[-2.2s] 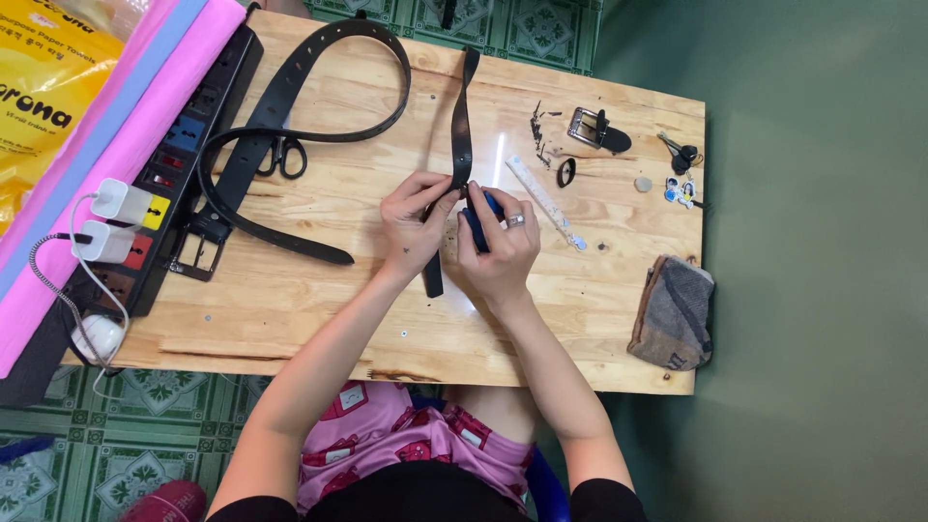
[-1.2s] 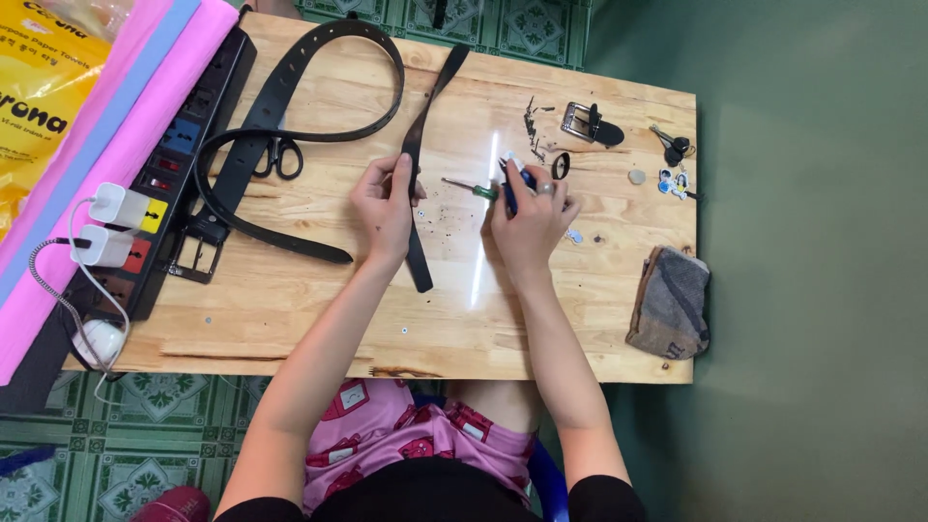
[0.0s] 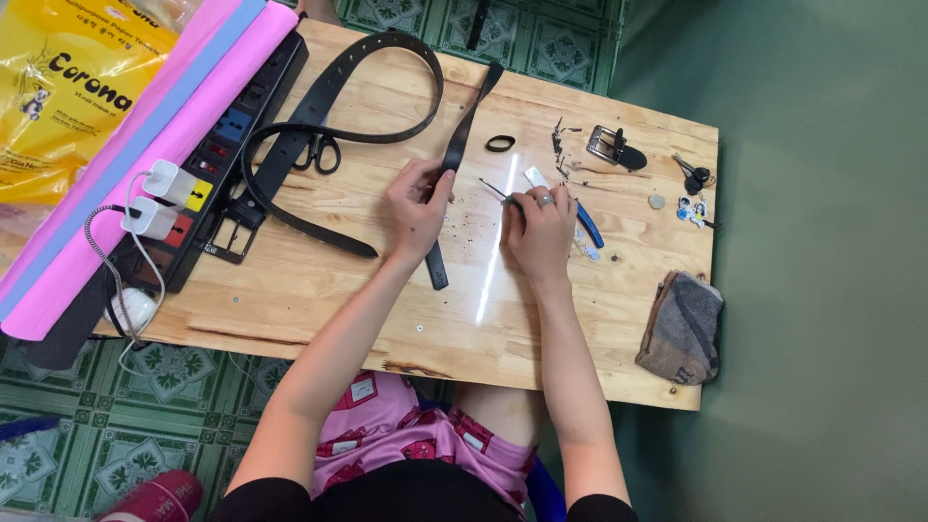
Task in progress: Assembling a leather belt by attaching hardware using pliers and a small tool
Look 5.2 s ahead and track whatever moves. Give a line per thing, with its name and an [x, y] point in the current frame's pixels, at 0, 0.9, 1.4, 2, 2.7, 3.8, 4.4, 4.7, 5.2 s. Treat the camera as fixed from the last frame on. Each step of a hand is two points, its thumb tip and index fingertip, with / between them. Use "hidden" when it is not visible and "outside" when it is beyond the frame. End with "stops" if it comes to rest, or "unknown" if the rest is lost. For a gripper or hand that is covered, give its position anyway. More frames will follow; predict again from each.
short black leather strap: [447, 168] [470, 172] [472, 170] [480, 173] [483, 174] [488, 175] [485, 184] [476, 178] [474, 176]
small green-handled screwdriver: [506, 200] [506, 203] [491, 203] [502, 206] [493, 213] [503, 212] [497, 220] [493, 216] [495, 208]
left hand: [450, 171]/[450, 160] [465, 182]/[468, 169] [461, 180]/[467, 172] [463, 190]/[474, 183] [466, 189]/[477, 180] [470, 187]/[482, 178] [468, 194]/[477, 190] [464, 189]/[469, 179] [459, 187]/[469, 176]
right hand: [512, 204]/[513, 200] [511, 214]/[490, 190] [495, 214]/[482, 193] [492, 205]/[486, 196] [496, 205]/[474, 209] [500, 207]/[488, 213] [497, 212]/[479, 218] [484, 212]/[488, 203] [486, 207]/[488, 194]

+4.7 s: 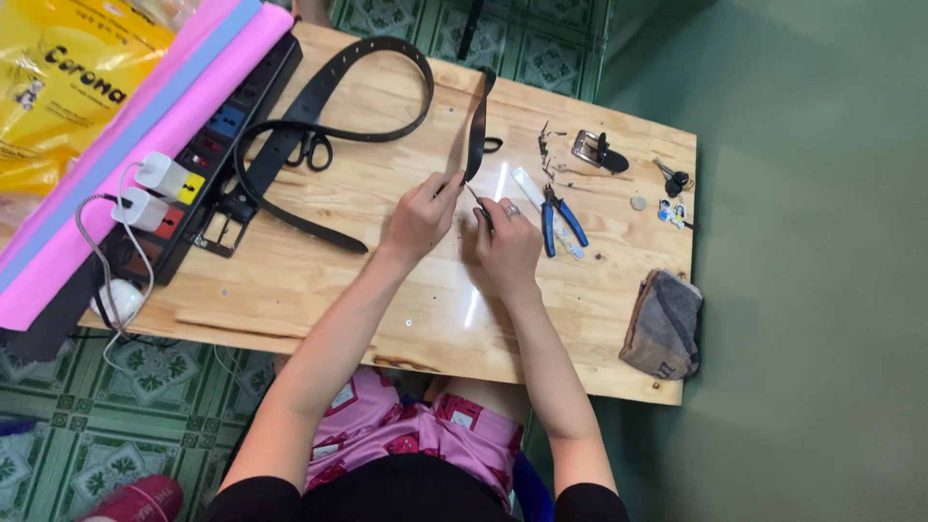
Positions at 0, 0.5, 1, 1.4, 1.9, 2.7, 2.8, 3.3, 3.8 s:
right hand: [475, 209]/[479, 201] [477, 204]/[479, 191] [471, 209]/[490, 185] [483, 199]/[460, 209] [475, 208]/[474, 201] [477, 205]/[476, 200] [478, 206]/[475, 202] [479, 211]/[469, 207] [476, 204]/[478, 202]

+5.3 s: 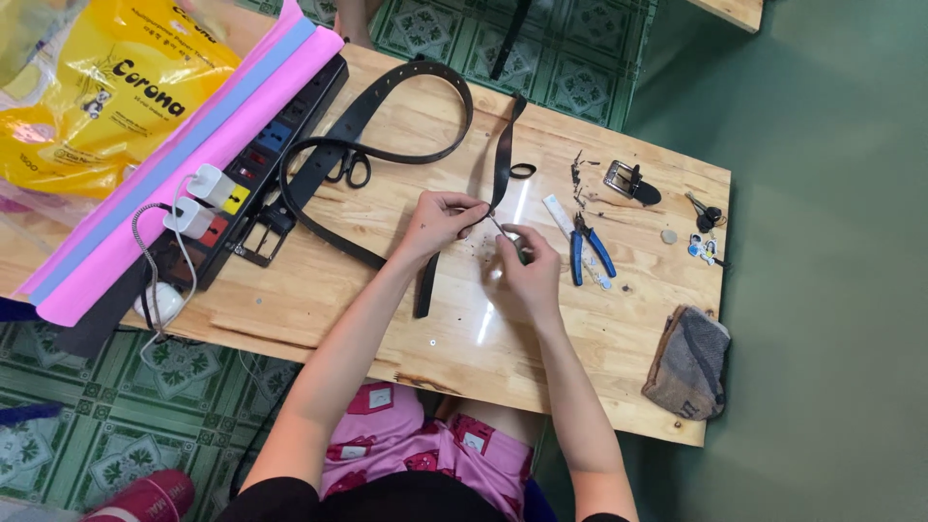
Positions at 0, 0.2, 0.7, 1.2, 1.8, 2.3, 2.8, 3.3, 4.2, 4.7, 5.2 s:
short black leather strap: [492, 206] [491, 206] [491, 205] [494, 209] [496, 212] [492, 208] [495, 211] [503, 217] [517, 225] [514, 223] [496, 223]
left hand: [484, 209]/[484, 204] [484, 208]/[484, 204] [483, 207]/[483, 202] [489, 213]/[488, 206] [491, 217]/[491, 211] [487, 211]/[487, 205] [489, 212]/[490, 208] [497, 221]/[497, 217] [472, 193]/[477, 213] [509, 234]/[507, 210] [509, 248]/[507, 230]
right hand: [496, 239]/[503, 224] [503, 240]/[504, 235] [492, 241]/[504, 229] [512, 223]/[505, 254] [510, 234]/[502, 251] [503, 233]/[501, 227] [517, 233]/[504, 247] [505, 237]/[502, 240] [515, 238]/[515, 240] [510, 238]/[513, 234] [507, 246]/[516, 249]

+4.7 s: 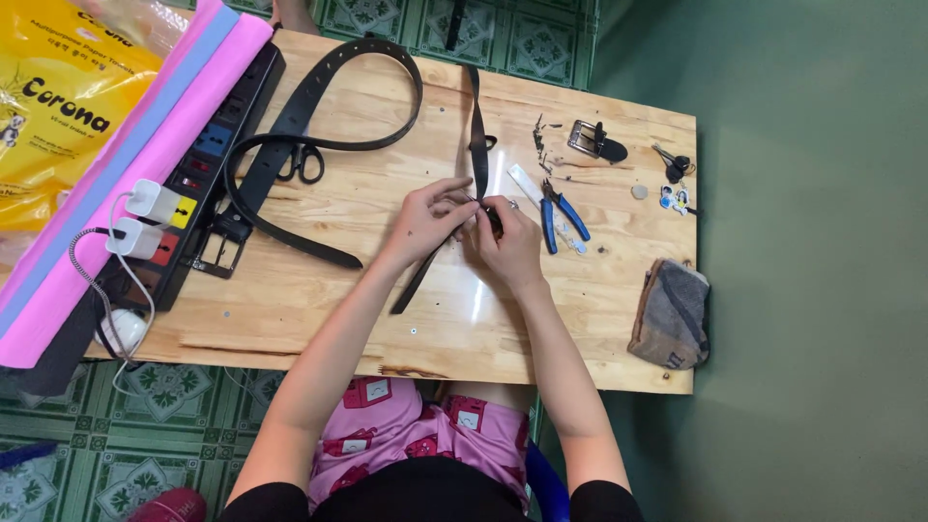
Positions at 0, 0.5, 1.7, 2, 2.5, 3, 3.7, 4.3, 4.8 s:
short black leather strap: [480, 196] [461, 198] [479, 193] [449, 181] [431, 183] [432, 187] [440, 192] [445, 188] [451, 173]
blue-handled cutting pliers: [557, 210] [557, 210] [557, 210] [557, 210] [557, 210] [557, 210] [551, 216] [512, 190] [491, 193]
left hand: [476, 207]/[471, 183] [478, 222]/[474, 204] [475, 210]/[480, 190] [441, 189]/[449, 183] [447, 182]/[432, 178] [449, 182]/[436, 184] [436, 188]/[439, 196] [452, 190]/[450, 184] [457, 181]/[462, 175]
right hand: [477, 212]/[479, 207] [475, 220]/[485, 222] [478, 218]/[477, 213] [480, 229]/[468, 209] [476, 214]/[479, 195] [464, 213]/[465, 206] [533, 230]/[554, 217] [501, 204]/[519, 193] [476, 197]/[495, 171]

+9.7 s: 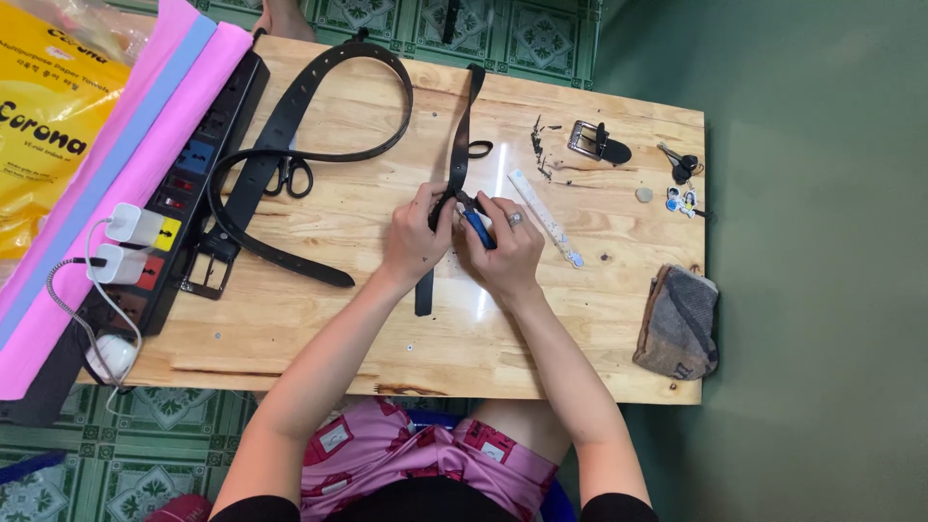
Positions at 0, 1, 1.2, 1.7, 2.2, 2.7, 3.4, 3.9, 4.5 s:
blue-handled cutting pliers: [477, 216] [495, 206] [492, 208] [484, 218] [490, 218] [485, 219] [483, 215] [484, 218] [480, 222]
left hand: [452, 200]/[451, 193] [436, 185]/[445, 180] [436, 181]/[450, 178] [444, 187]/[457, 180] [448, 193]/[454, 182] [448, 196]/[453, 183] [446, 196]/[453, 187] [441, 191]/[450, 185] [438, 190]/[448, 189]
right hand: [461, 220]/[477, 196] [479, 206]/[501, 184] [476, 210]/[499, 185] [469, 217]/[490, 192] [471, 217]/[493, 193] [470, 217]/[489, 194] [468, 213]/[489, 191] [465, 216]/[488, 191] [463, 221]/[482, 199]

